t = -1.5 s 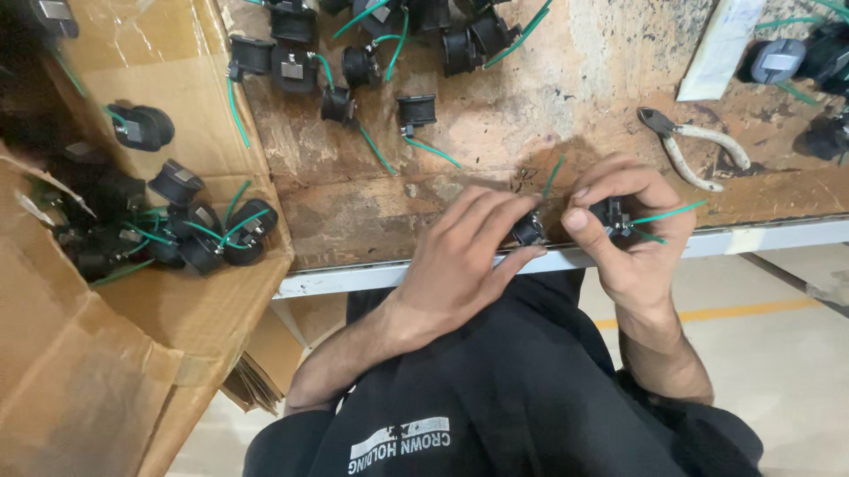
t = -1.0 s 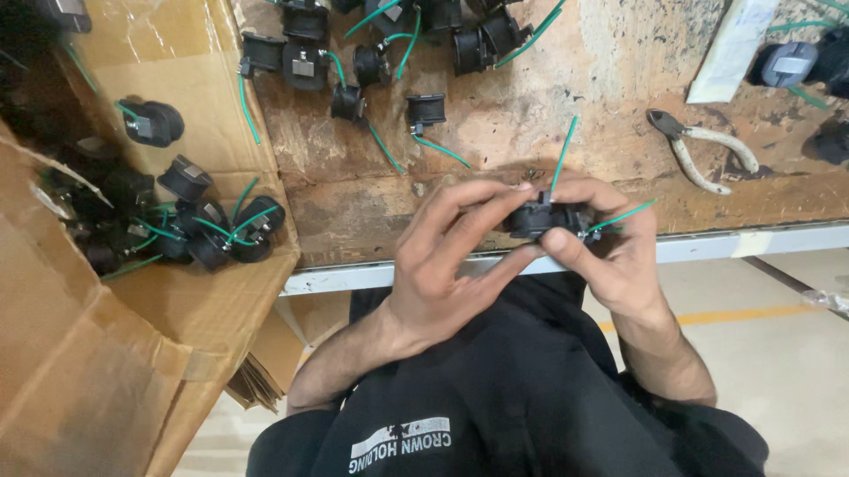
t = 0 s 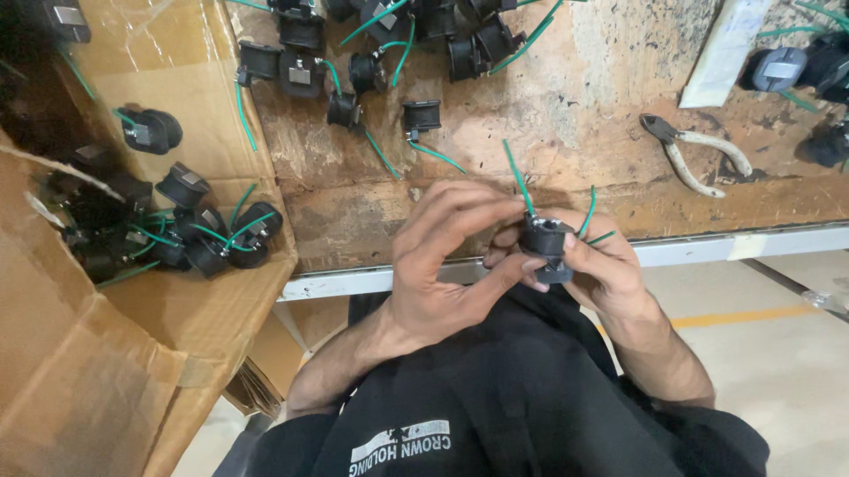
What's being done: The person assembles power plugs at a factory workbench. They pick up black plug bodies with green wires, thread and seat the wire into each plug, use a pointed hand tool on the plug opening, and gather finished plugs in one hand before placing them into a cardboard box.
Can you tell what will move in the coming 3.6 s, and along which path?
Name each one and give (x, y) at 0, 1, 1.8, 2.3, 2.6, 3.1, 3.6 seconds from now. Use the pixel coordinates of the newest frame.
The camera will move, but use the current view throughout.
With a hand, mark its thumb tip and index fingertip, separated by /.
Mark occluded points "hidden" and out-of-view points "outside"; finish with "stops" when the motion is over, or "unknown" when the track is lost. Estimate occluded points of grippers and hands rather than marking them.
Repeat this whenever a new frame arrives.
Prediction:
bunch of black plugs with green wires: (554, 269) (588, 265) (563, 258) (567, 247) (556, 266) (560, 255) (576, 251)
black plug with green wire: (422, 117) (422, 117) (537, 240) (528, 234) (530, 237) (530, 228) (568, 230)
left hand: (532, 256)/(515, 203) (421, 163)/(423, 134) (525, 262)/(518, 208) (519, 255)/(511, 208) (527, 254)/(528, 211) (526, 253)/(526, 193) (545, 253)/(555, 171)
right hand: (571, 239)/(521, 234) (609, 314)/(578, 268) (558, 260)/(532, 220) (554, 245)/(530, 224) (564, 226)/(515, 219) (550, 248)/(537, 215) (585, 258)/(564, 212)

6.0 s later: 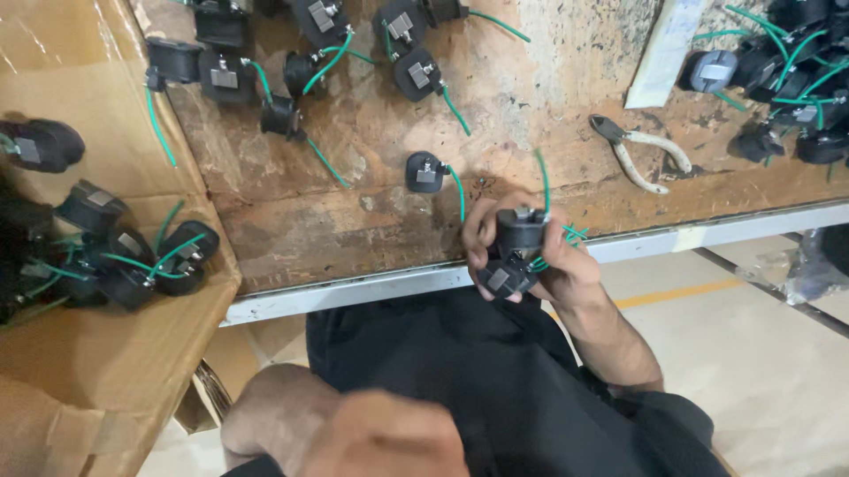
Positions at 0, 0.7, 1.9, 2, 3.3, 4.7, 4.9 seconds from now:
bunch of black plugs with green wires: (511, 258) (515, 239) (524, 248) (523, 248) (492, 259) (505, 260) (506, 248)
black plug with green wire: (424, 172) (424, 172) (431, 174) (431, 175) (470, 242) (494, 227) (495, 224)
right hand: (562, 239)/(490, 242) (501, 266)/(511, 214) (568, 266)/(527, 211) (576, 257)/(532, 213) (504, 250)/(463, 220) (511, 249)/(476, 196) (535, 234)/(483, 198)

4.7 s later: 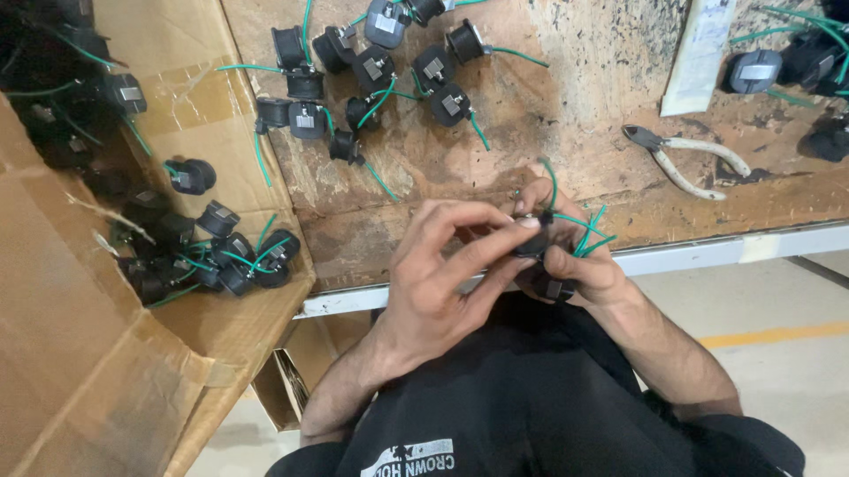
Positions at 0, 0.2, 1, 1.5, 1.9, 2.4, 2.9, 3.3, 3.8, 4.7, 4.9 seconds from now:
bunch of black plugs with green wires: (550, 272) (551, 260) (554, 258) (543, 267) (549, 262) (547, 264) (546, 265) (550, 269) (548, 267) (548, 238) (548, 237)
black plug with green wire: (450, 105) (450, 105) (498, 219) (520, 267) (531, 244) (529, 239) (526, 236) (529, 235) (531, 232) hidden hidden
black plug with green wire: (464, 42) (464, 42) (464, 42) (464, 42) (464, 42) (464, 42) (464, 42) (464, 42) (464, 42) (464, 65) (470, 86)
left hand: (526, 261)/(530, 224) (516, 233)/(510, 194) (435, 191)/(452, 178) (482, 221)/(494, 213) (528, 272)/(506, 223) (521, 260)/(511, 208) (528, 261)/(519, 206) (527, 255)/(519, 223) (521, 255)/(517, 211) (470, 104)/(482, 59) (471, 116)/(467, 44)
right hand: (554, 260)/(523, 212) (577, 245)/(529, 214) (601, 248)/(562, 236) (550, 273)/(510, 234) (559, 255)/(524, 222) (554, 254)/(520, 218) (556, 244)/(514, 204) (562, 241)/(519, 214) (562, 241)/(528, 201) (617, 200)/(530, 188) (616, 201)/(527, 185)

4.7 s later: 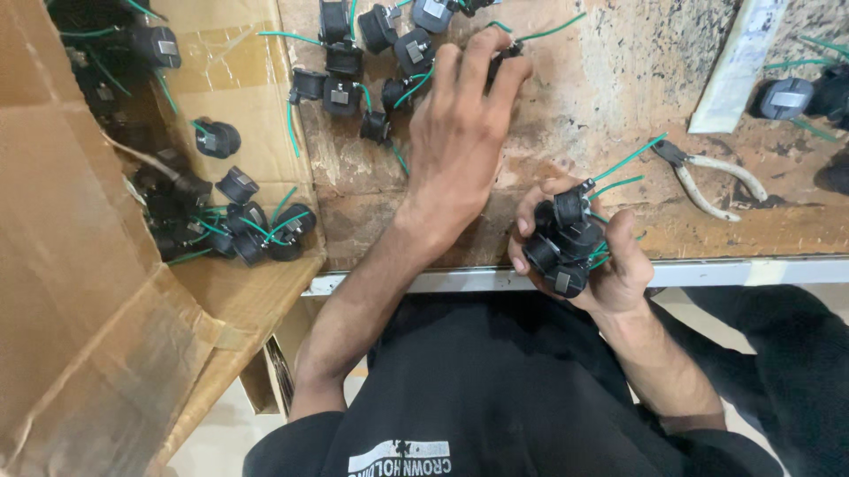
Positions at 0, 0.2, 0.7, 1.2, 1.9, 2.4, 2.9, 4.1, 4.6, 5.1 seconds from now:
bunch of black plugs with green wires: (562, 244) (563, 243) (565, 243) (568, 239) (568, 239) (566, 238) (579, 226) (577, 221) outside hidden
black plug with green wire: (503, 62) (507, 84) (528, 177) (511, 216) (514, 224) (537, 220) (555, 206) (550, 201) hidden hidden
black plug with green wire: (479, 59) (479, 59) (479, 59) (479, 59) (479, 59) (479, 59) (490, 115) (523, 209) (528, 245) (530, 243)
left hand: (499, 104)/(519, 59) (499, 115)/(507, 43) (537, 205)/(524, 140) (555, 246)/(523, 184) (564, 237)/(526, 195) (520, 197)/(509, 154) (476, 144)/(475, 91) (545, 235)/(520, 174) (518, 274)/(505, 223) (535, 266)/(515, 214)
right hand: (635, 213)/(550, 193) (634, 214)/(547, 190) (634, 212)/(546, 184) (629, 208)/(555, 184) (624, 203)/(553, 180) (622, 193)/(557, 177) (634, 179)/(571, 159) (634, 179)/(572, 157) outside outside

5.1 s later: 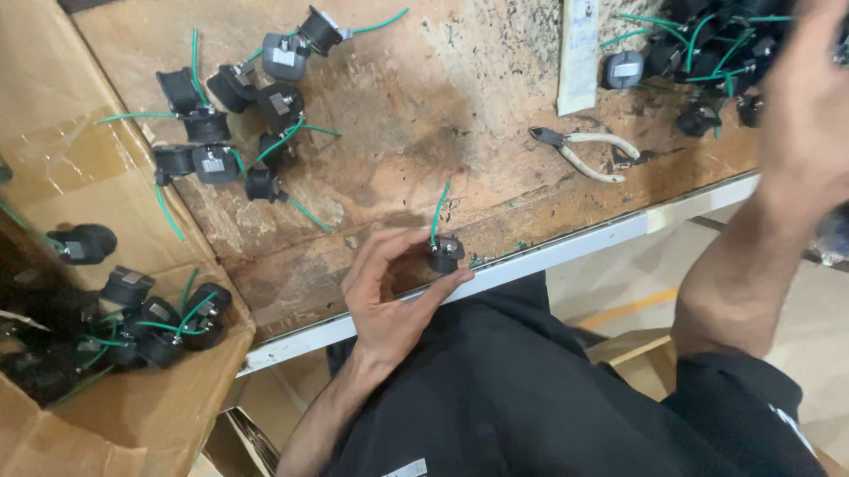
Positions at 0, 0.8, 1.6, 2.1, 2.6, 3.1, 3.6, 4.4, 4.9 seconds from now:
black plug with green wire: (444, 254) (441, 228) (438, 232) (438, 231) (442, 237) (507, 190) (604, 81) hidden hidden
white glue tube with pointed nozzle: (580, 53) (581, 175) (557, 212) (557, 231) (561, 69) (551, 43) stops
left hand: (462, 271)/(427, 229) (457, 256)/(411, 211) (456, 262)/(413, 211) (452, 261)/(412, 209) (454, 268)/(416, 220) (473, 256)/(465, 206) (349, 241)/(338, 234) (348, 271)/(338, 270) (364, 276)/(352, 280)
right hand: (762, 37)/(810, 3) (619, 204)/(596, 168) (595, 222)/(568, 206) (584, 230)/(572, 210) (583, 129)/(618, 87) (573, 133)/(573, 133) (591, 15)/outside (121, 120)/(32, 76) unknown

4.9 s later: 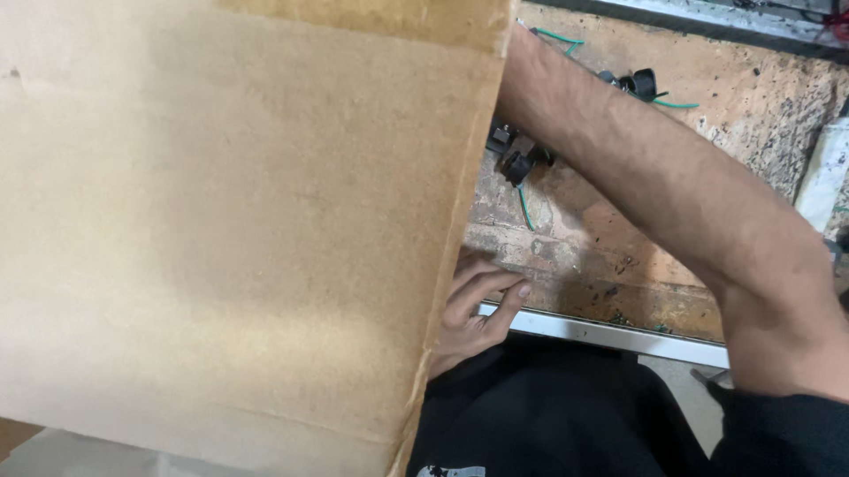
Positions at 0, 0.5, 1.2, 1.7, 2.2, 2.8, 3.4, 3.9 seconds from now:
heap of black plugs with green wires: hidden hidden hidden (515, 128) (551, 168) (578, 182) (573, 194) (573, 194)
black plug with green wire: hidden hidden hidden hidden hidden (617, 283) (648, 309) (692, 331)
left hand: (523, 286)/(513, 284) (522, 289)/(516, 287) (524, 292)/(519, 288) (525, 270)/(519, 259) (529, 284)/(487, 203) (575, 278)/(569, 196) (613, 346)/(623, 324) outside

